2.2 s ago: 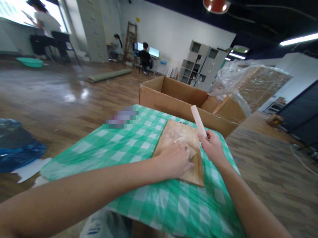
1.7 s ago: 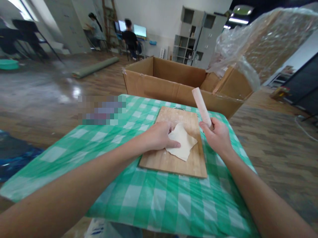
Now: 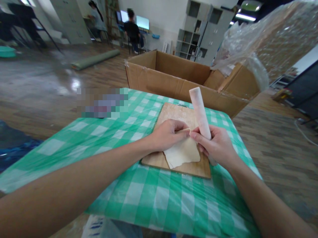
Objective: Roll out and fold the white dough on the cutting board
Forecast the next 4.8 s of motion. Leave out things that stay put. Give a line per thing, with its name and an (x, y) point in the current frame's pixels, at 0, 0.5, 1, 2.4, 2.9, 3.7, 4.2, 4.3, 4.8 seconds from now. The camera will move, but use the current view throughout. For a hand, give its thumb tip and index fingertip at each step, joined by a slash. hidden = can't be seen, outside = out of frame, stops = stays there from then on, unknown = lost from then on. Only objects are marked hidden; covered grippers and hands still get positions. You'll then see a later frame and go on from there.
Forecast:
wooden rolling pin: (204, 127) (204, 127) (209, 128) (203, 130) (209, 128) (203, 130) (214, 126) (211, 127) (207, 130)
flat white dough: (182, 149) (182, 152) (182, 147) (182, 153) (185, 150) (184, 153) (189, 144) (186, 145) (181, 147)
left hand: (192, 133)/(186, 140) (194, 135)/(188, 143) (193, 133)/(189, 140) (194, 134)/(192, 139) (192, 132)/(193, 130) (193, 135)/(191, 134) (193, 132)/(192, 133) (193, 132)/(189, 137) (191, 133)/(191, 138)
right hand: (191, 134)/(193, 137) (193, 134)/(196, 142) (194, 132)/(193, 134) (192, 137)/(197, 146) (195, 130)/(196, 132) (190, 136)/(191, 136) (200, 130)/(201, 131) (199, 131)/(200, 129) (194, 135)/(194, 134)

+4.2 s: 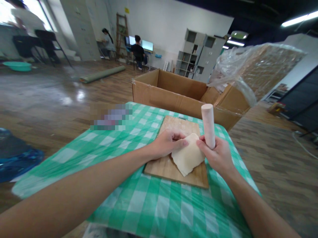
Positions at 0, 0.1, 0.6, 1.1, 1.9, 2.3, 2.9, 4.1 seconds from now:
wooden rolling pin: (210, 138) (207, 139) (204, 141) (207, 140) (208, 143) (207, 143) (212, 139) (204, 142)
flat white dough: (188, 154) (185, 155) (181, 157) (183, 155) (182, 159) (183, 159) (190, 156) (190, 164)
left hand: (191, 143)/(191, 144) (191, 143)/(188, 147) (190, 144)/(190, 149) (190, 141)/(191, 146) (191, 144)/(193, 146) (192, 145)/(192, 146) (190, 145)/(188, 149) (195, 151)/(191, 155)
right hand: (197, 141)/(198, 143) (196, 142)/(197, 141) (192, 146)/(192, 145) (193, 144)/(193, 142) (192, 146)/(193, 146) (193, 145)/(194, 147) (198, 141)/(198, 144) (191, 153)/(192, 149)

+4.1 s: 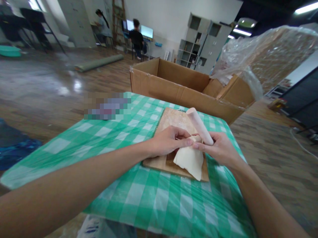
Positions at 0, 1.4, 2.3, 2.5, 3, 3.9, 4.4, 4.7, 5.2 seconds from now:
wooden rolling pin: (206, 136) (210, 137) (206, 140) (208, 138) (210, 138) (213, 136) (215, 133) (215, 133) (217, 143)
flat white dough: (190, 158) (189, 151) (190, 160) (190, 158) (192, 161) (193, 152) (193, 147) (193, 148) (185, 140)
left hand: (197, 145)/(192, 149) (190, 132)/(186, 141) (190, 144)/(184, 152) (192, 141)/(188, 149) (194, 144)/(190, 148) (191, 134)/(185, 144) (189, 130)/(188, 139) (191, 130)/(188, 139) (186, 125)/(187, 126)
right hand: (192, 147)/(193, 143) (196, 139)/(195, 139) (191, 145)/(195, 150) (193, 143)/(198, 149) (193, 144)/(194, 146) (197, 140)/(198, 143) (199, 136)/(200, 140) (199, 136)/(200, 141) (208, 131)/(209, 142)

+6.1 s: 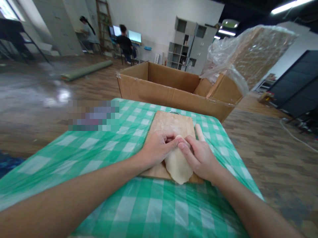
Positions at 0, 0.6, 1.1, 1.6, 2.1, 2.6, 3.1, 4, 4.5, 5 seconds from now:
left hand: (185, 139)/(183, 148) (185, 144)/(183, 151) (186, 147)/(186, 153) (183, 143)/(183, 150) (182, 139)/(181, 148) (187, 146)/(183, 155) (184, 140)/(181, 150) (184, 141)/(181, 150) (180, 136)/(183, 146) (186, 150)/(182, 153)
right hand: (179, 146)/(185, 155) (186, 140)/(190, 153) (186, 140)/(188, 154) (183, 143)/(188, 156) (185, 143)/(189, 157) (184, 144)/(189, 158) (186, 142)/(190, 157) (184, 144)/(190, 158) (186, 140)/(191, 154) (182, 146)/(189, 158)

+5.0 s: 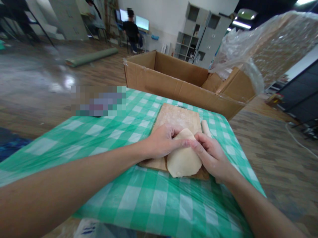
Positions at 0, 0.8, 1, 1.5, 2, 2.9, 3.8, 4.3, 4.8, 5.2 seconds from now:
left hand: (195, 145)/(189, 148) (194, 137)/(194, 147) (193, 136)/(192, 144) (196, 154)/(191, 154) (196, 147)/(193, 146) (195, 140)/(190, 145) (196, 153)/(192, 156) (196, 147)/(192, 148) (195, 153)/(193, 148) (193, 152)/(192, 145)
right hand: (191, 141)/(196, 154) (195, 137)/(199, 152) (194, 139)/(200, 154) (194, 138)/(197, 155) (194, 139)/(199, 155) (192, 139)/(196, 155) (190, 141)/(194, 156) (193, 139)/(198, 155) (192, 145)/(194, 160) (194, 140)/(195, 158)

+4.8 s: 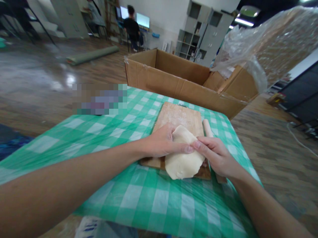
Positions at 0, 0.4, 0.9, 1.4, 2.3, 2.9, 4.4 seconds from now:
flat white dough: (185, 154) (185, 153) (186, 152) (185, 151) (189, 143) (189, 149) (186, 142)
left hand: (197, 153)/(194, 147) (195, 151)/(194, 144) (196, 150)/(194, 143) (197, 147)/(194, 142) (186, 121)/(186, 132) (197, 139)/(193, 141) (193, 132)/(190, 130)
right hand: (194, 144)/(196, 159) (196, 139)/(197, 157) (200, 135)/(199, 152) (195, 138)/(195, 155) (200, 133)/(200, 142) (200, 135)/(203, 149) (204, 130)/(204, 145)

